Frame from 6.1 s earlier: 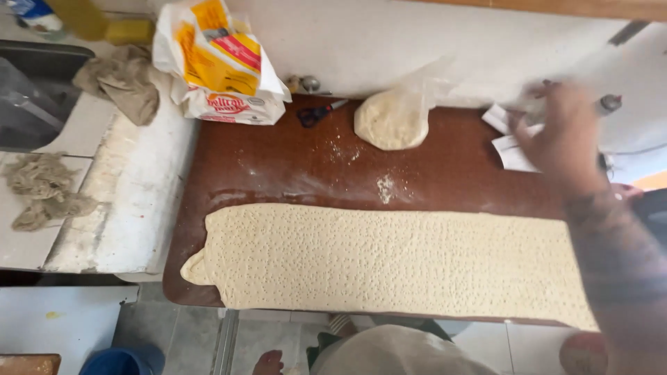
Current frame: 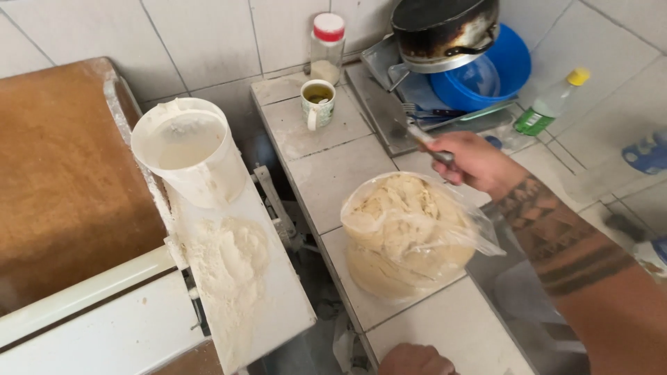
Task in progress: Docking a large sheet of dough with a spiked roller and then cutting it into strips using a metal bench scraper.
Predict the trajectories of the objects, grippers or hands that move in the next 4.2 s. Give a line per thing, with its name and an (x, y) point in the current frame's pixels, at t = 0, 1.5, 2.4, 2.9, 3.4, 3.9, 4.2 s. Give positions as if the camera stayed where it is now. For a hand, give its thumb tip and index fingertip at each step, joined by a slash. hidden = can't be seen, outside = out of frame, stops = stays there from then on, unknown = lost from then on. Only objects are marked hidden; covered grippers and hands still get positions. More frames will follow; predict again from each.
metal cleaver: (419, 136) outside outside outside outside outside outside
left hand: (451, 371)/outside outside outside outside outside outside outside
right hand: (430, 144)/(428, 155) outside outside outside outside outside outside

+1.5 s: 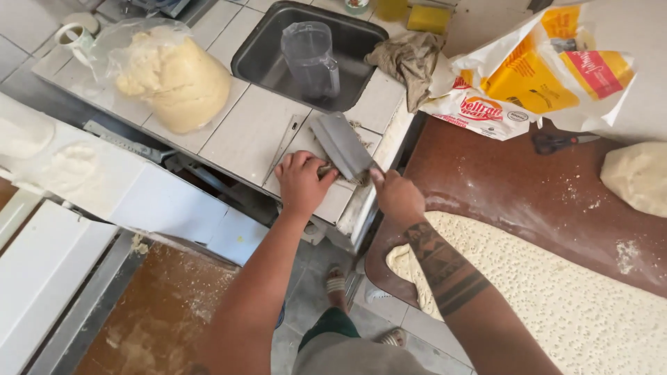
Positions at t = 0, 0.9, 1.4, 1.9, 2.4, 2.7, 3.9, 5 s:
metal cleaver: (344, 148) (335, 138) (378, 184) outside outside outside outside outside
left hand: (333, 173)/(321, 166) (330, 172)/(316, 170) (331, 174)/(317, 171) (315, 174)/(315, 161) (434, 327)/(437, 322) outside/(488, 367) outside outside
right hand: (376, 171)/(387, 184) (352, 176)/(368, 175) (388, 229)/(405, 235) outside outside outside outside outside

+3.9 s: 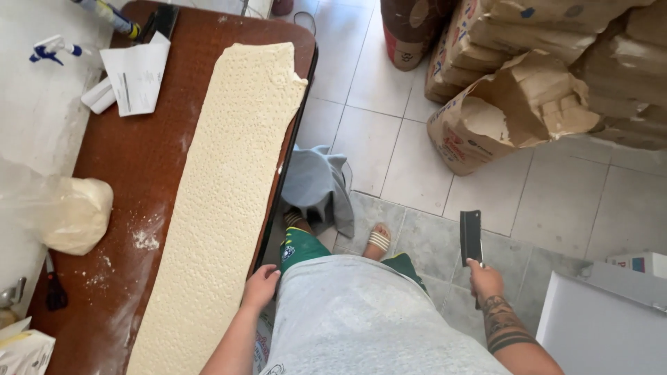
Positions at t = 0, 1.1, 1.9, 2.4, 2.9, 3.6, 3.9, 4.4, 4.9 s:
metal cleaver: (472, 242) (481, 315) (433, 351) (453, 301) (393, 245) outside outside outside outside
left hand: (278, 272)/(276, 267) (312, 228)/(310, 221) (356, 214)/(356, 209) (316, 229)/(315, 225) (266, 304)/(269, 297) outside outside outside outside
right hand: (470, 263)/(470, 278) (470, 332)/(466, 353) (418, 367)/(413, 367) (446, 323)/(441, 339) (406, 258)/(424, 261) outside outside outside (204, 347)/(190, 371)

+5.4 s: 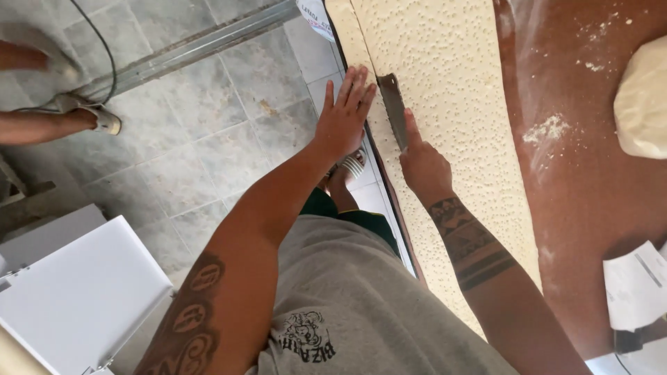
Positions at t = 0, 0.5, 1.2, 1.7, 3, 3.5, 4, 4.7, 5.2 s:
metal cleaver: (394, 110) (408, 159) (434, 247) (450, 294) (474, 374) outside (459, 372) outside outside
small dough scrap: hidden hidden hidden hidden hidden hidden (433, 309) (433, 311) (415, 307)
left hand: (355, 123)/(379, 87) (376, 205)/(407, 191) (400, 278)/(429, 269) (414, 308)/(442, 304) (443, 373)/(459, 368) (444, 374)/(467, 371) (443, 352)/(435, 339) (439, 345)/(435, 338) (422, 347)/(422, 339)
right hand: (405, 153)/(409, 109) (418, 198)/(424, 161) (444, 281)/(447, 248) (460, 325)/(464, 295) outside/(484, 374) outside outside outside outside

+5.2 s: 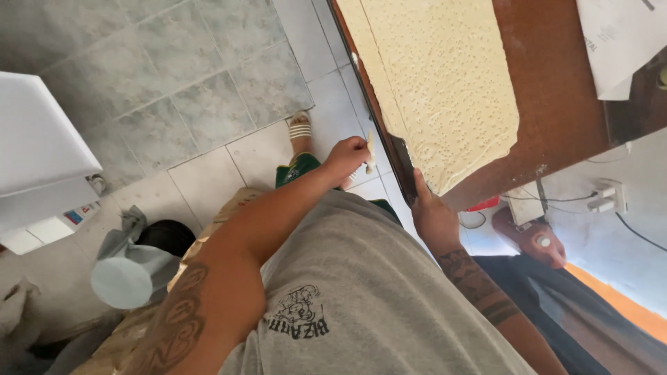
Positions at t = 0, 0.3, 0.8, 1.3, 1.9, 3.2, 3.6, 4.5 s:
metal cleaver: (403, 169) (417, 178) (430, 133) (407, 57) (403, 8) outside outside outside
small dough scrap: (371, 152) (330, 133) (287, 70) (250, 6) outside stops
left hand: (367, 155)/(369, 151) (327, 119)/(325, 125) (276, 61)/(287, 87) outside outside outside outside outside
right hand: (419, 203)/(419, 169) (425, 212)/(437, 178) (428, 169)/(452, 140) (393, 94)/(429, 70) (386, 43)/(423, 20) outside outside outside

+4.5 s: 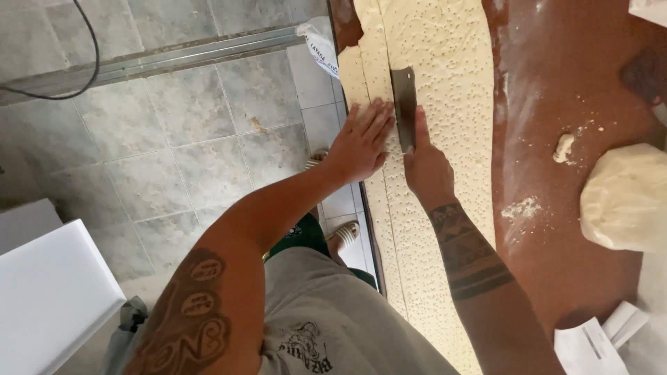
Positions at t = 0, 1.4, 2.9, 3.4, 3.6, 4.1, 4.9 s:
metal cleaver: (404, 107) (429, 307) outside outside outside outside (434, 90)
left hand: (388, 142)/(397, 107) (404, 314)/(416, 299) outside outside outside (352, 355)/(351, 333) (386, 57)/(393, 17)
right hand: (410, 153)/(421, 111) (434, 339)/(442, 307) outside outside outside outside (437, 133)/(452, 93)

